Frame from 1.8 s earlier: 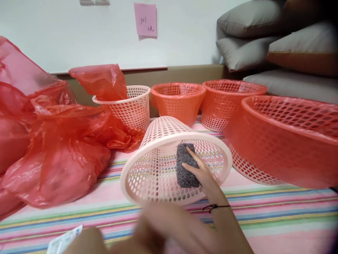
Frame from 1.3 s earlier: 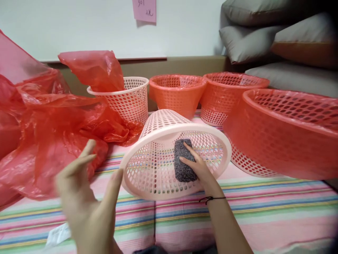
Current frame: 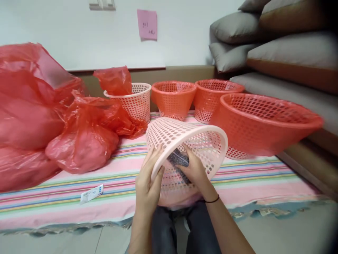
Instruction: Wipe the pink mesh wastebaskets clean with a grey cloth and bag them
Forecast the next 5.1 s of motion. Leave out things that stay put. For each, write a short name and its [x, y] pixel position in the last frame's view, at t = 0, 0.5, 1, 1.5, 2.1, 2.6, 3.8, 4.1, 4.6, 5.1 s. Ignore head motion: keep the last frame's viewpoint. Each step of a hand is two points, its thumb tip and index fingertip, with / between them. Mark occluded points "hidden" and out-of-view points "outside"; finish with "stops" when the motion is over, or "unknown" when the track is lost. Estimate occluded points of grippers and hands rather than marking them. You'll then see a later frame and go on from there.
pink mesh wastebasket: [185, 157] [191, 210] [185, 220] [180, 219] [185, 222] [185, 212] [189, 215] [188, 232] stops
grey cloth with purple trim: [180, 162] [172, 213] [164, 209] [167, 209] [186, 248] [162, 186] [165, 192] outside outside outside
left hand: [164, 166]/[164, 148] [153, 218]/[150, 188] [136, 234]/[133, 201] [135, 243]/[128, 211] [135, 253]/[130, 224] outside/[131, 232] outside/[128, 244] outside outside/[171, 251] outside/[166, 251]
right hand: [177, 164]/[179, 144] [180, 228]/[167, 215] [170, 220]/[161, 203] [169, 221]/[164, 201] outside/[179, 240] [163, 197]/[160, 177] [168, 207]/[162, 188] outside/[188, 251] outside/[200, 253] outside

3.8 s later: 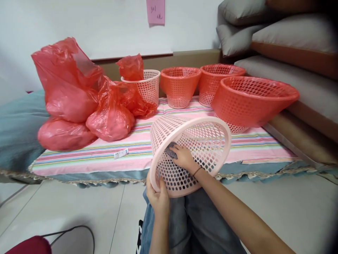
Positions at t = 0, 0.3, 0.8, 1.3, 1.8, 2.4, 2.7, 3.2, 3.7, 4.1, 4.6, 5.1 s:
grey cloth with purple trim: [172, 151] [190, 184] [191, 183] [194, 191] [228, 198] [232, 211] [247, 217] [227, 224] [231, 222] [208, 213] [206, 220] [233, 222]
left hand: [161, 175]/[152, 168] [165, 179]/[148, 170] [192, 185]/[177, 169] [183, 185]/[174, 171] [187, 190]/[178, 172] [230, 245]/[231, 229] [195, 232]/[194, 231] outside/[199, 233] [191, 234]/[189, 211] [184, 222]/[179, 200] [185, 216]/[181, 197] [196, 214]/[199, 202]
right hand: [174, 159]/[170, 149] [200, 196]/[187, 176] [201, 180]/[194, 168] [212, 180]/[206, 175] [275, 185]/[278, 177] [269, 213]/[260, 198] [296, 219]/[287, 203] [256, 224]/[242, 201] [271, 224]/[260, 201] [200, 236]/[187, 202] [224, 210]/[222, 192] [255, 214]/[246, 197]

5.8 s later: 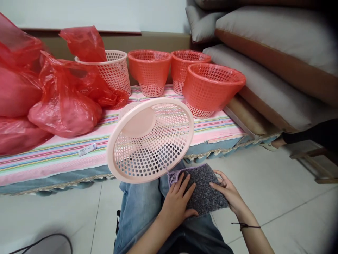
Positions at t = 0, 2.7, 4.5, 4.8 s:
grey cloth with purple trim: [200, 190] [173, 153] [166, 175] [168, 180]
right hand: [210, 182]/[210, 172] [167, 148]/[165, 138] [172, 170]/[169, 158] [173, 167]/[171, 156]

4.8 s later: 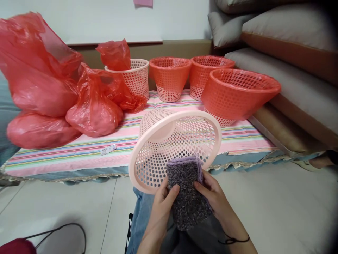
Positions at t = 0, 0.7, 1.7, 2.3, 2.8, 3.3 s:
pink mesh wastebasket: [173, 147] [173, 147] [177, 148] [180, 152] stops
grey cloth with purple trim: [187, 192] [183, 183] [164, 154] [174, 188] [167, 145] [166, 172]
left hand: [178, 183]/[177, 171] [176, 189]/[181, 173] [149, 174]/[143, 165] [152, 182]/[143, 174] [158, 178]/[147, 168] [159, 180]/[147, 171]
right hand: [193, 178]/[190, 165] [181, 184]/[181, 162] [161, 161]/[158, 146] [178, 197]/[170, 177] [158, 146]/[159, 137] [168, 179]/[165, 164]

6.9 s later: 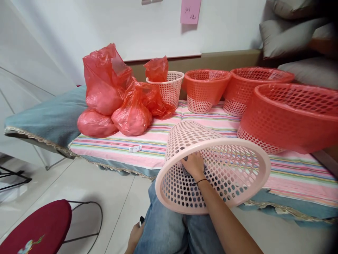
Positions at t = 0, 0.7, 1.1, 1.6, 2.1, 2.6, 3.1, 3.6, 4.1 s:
pink mesh wastebasket: [209, 167] [209, 168] [202, 167] [203, 164] [203, 165] [204, 163] [201, 165] [202, 173] [202, 167]
grey cloth with purple trim: [186, 161] [186, 159] [183, 160] [194, 188] [183, 159] [197, 216] [181, 157] [180, 163] [179, 171]
left hand: [146, 217]/[146, 225] [174, 204]/[164, 172] [168, 188]/[157, 174] [170, 189]/[161, 173] [170, 186]/[160, 170] [172, 187]/[162, 172] [170, 186]/[159, 170] [212, 154]/[216, 131] [220, 142]/[216, 141]
right hand: [182, 157]/[185, 150] [182, 157]/[185, 150] [181, 164]/[181, 154] [195, 203]/[189, 182] [182, 160]/[182, 152] [198, 218]/[192, 194] [177, 154]/[180, 147] unknown

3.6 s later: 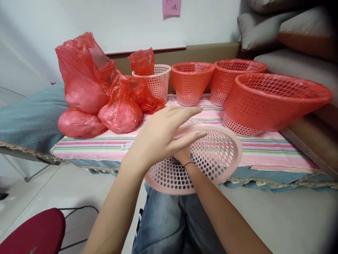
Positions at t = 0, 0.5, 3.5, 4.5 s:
pink mesh wastebasket: [193, 154] [193, 152] [186, 152] [194, 155]
grey cloth with purple trim: [174, 155] [173, 161] hidden [179, 150]
left hand: [200, 135]/[203, 116] [207, 127]/[204, 127] [181, 136]/[186, 124] [174, 147]/[178, 136]

